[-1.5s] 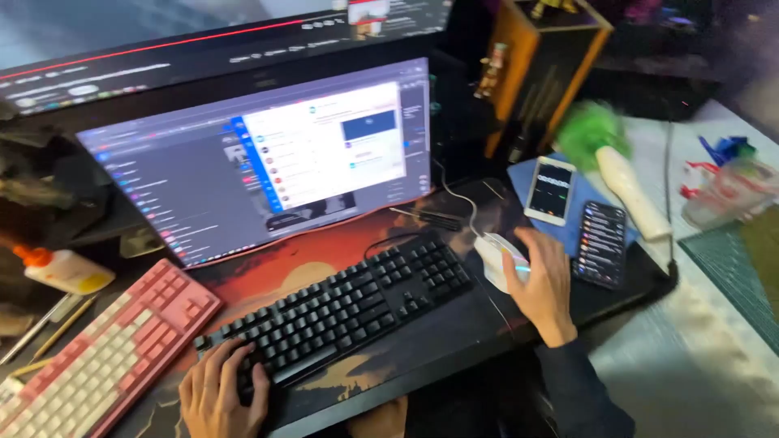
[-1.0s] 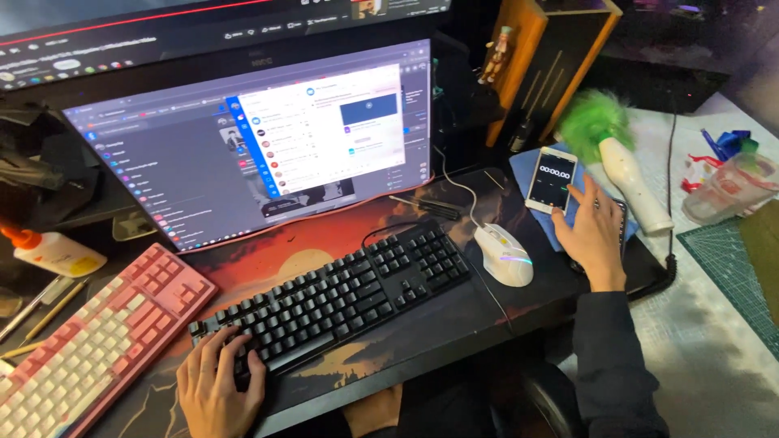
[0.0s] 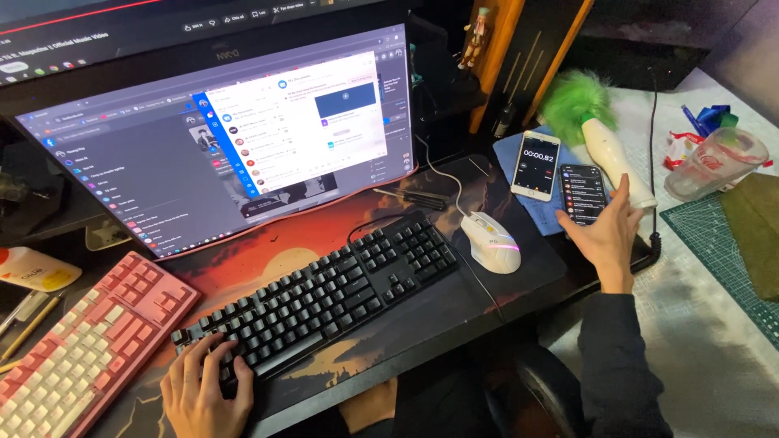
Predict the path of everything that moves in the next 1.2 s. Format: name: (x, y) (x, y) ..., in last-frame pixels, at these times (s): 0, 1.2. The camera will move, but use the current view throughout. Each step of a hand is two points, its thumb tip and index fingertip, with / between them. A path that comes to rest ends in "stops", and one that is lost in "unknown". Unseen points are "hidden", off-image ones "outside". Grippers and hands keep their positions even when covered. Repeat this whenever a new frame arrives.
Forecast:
white computer mouse: (492, 242) (469, 254)
right hand: (560, 213)/(626, 176) (487, 249)/(476, 220)

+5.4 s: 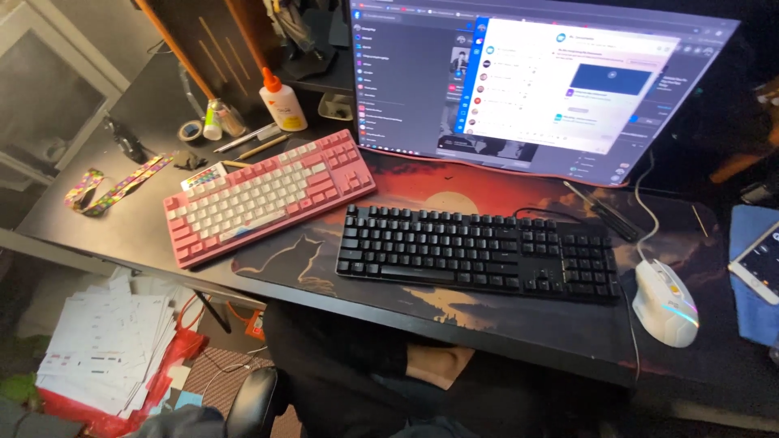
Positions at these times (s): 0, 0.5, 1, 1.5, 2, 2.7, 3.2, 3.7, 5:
white computer mouse: (666, 303) (660, 285) (667, 281) (666, 284) (676, 281) (678, 295) stops

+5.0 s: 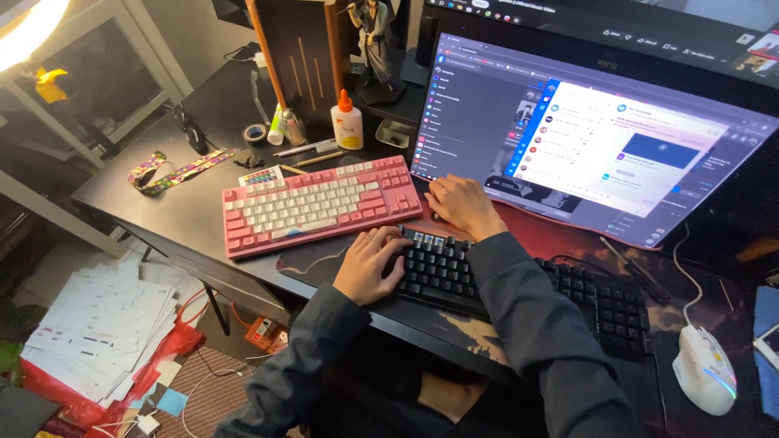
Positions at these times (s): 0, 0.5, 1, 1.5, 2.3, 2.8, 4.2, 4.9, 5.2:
right hand: (426, 195)/(438, 197) (442, 218)/(457, 225) (432, 225)/(452, 237) (439, 222)/(452, 237) (443, 222)/(453, 241) (445, 221)/(457, 240) (467, 223)/(481, 240) (455, 228)/(479, 245) (460, 230)/(477, 247)

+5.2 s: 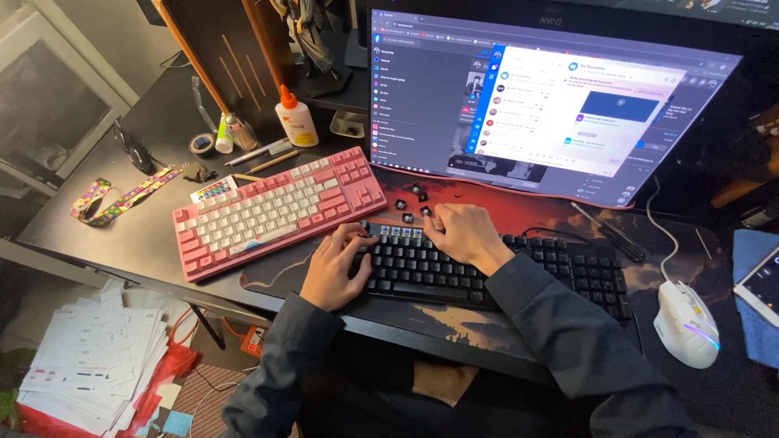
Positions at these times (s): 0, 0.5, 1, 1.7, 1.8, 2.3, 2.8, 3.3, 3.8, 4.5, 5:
right hand: (427, 218)/(447, 233) (430, 217)/(448, 234) (429, 209)/(445, 223) (436, 193)/(455, 199) (452, 200)/(477, 210) (474, 215)/(490, 230) (474, 215)/(485, 230) (474, 215)/(483, 234) (477, 212)/(488, 231) (432, 182)/(442, 184) (484, 195)/(498, 201)

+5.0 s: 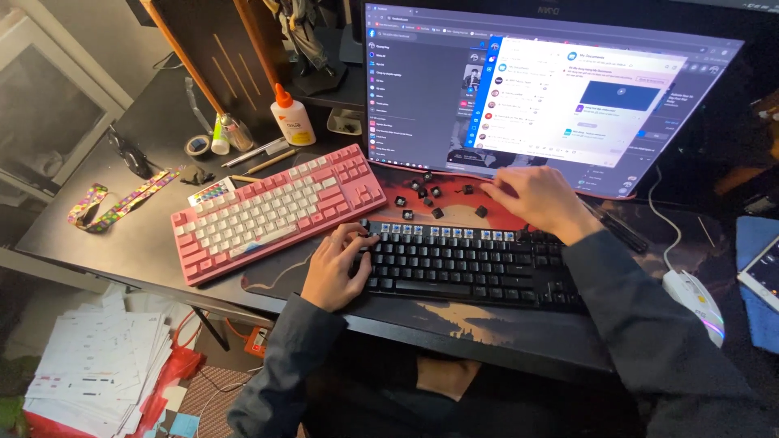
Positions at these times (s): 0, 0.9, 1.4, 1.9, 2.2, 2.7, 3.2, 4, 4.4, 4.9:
right hand: (486, 190)/(500, 196) (507, 211)/(525, 234) (511, 212)/(527, 237) (514, 207)/(528, 230) (481, 194)/(497, 205) (432, 182)/(447, 182) (479, 185)/(482, 203) (538, 212)/(549, 228) (540, 212)/(555, 235) (536, 204)/(558, 226)

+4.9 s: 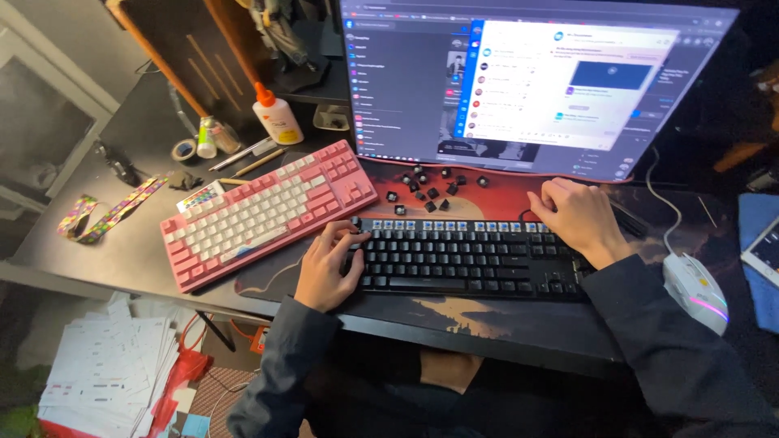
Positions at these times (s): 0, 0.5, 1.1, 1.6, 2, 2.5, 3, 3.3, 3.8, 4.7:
left hand: (361, 251)/(368, 237) (338, 239)/(346, 236) (338, 244)/(343, 245) (339, 246)/(345, 244) (333, 240)/(340, 237) (341, 244)/(345, 233) (343, 245)/(344, 239) (343, 246)/(338, 247) (343, 247)/(343, 235) (343, 244)/(343, 233)
right hand: (531, 192)/(555, 214) (417, 175)/(434, 176) (329, 206)/(350, 210) (337, 203)/(350, 204) (379, 173)/(389, 171) (334, 218)/(351, 224) (334, 215)/(350, 222) (337, 215)/(350, 222) (351, 195)/(363, 199) (347, 219)/(367, 220)

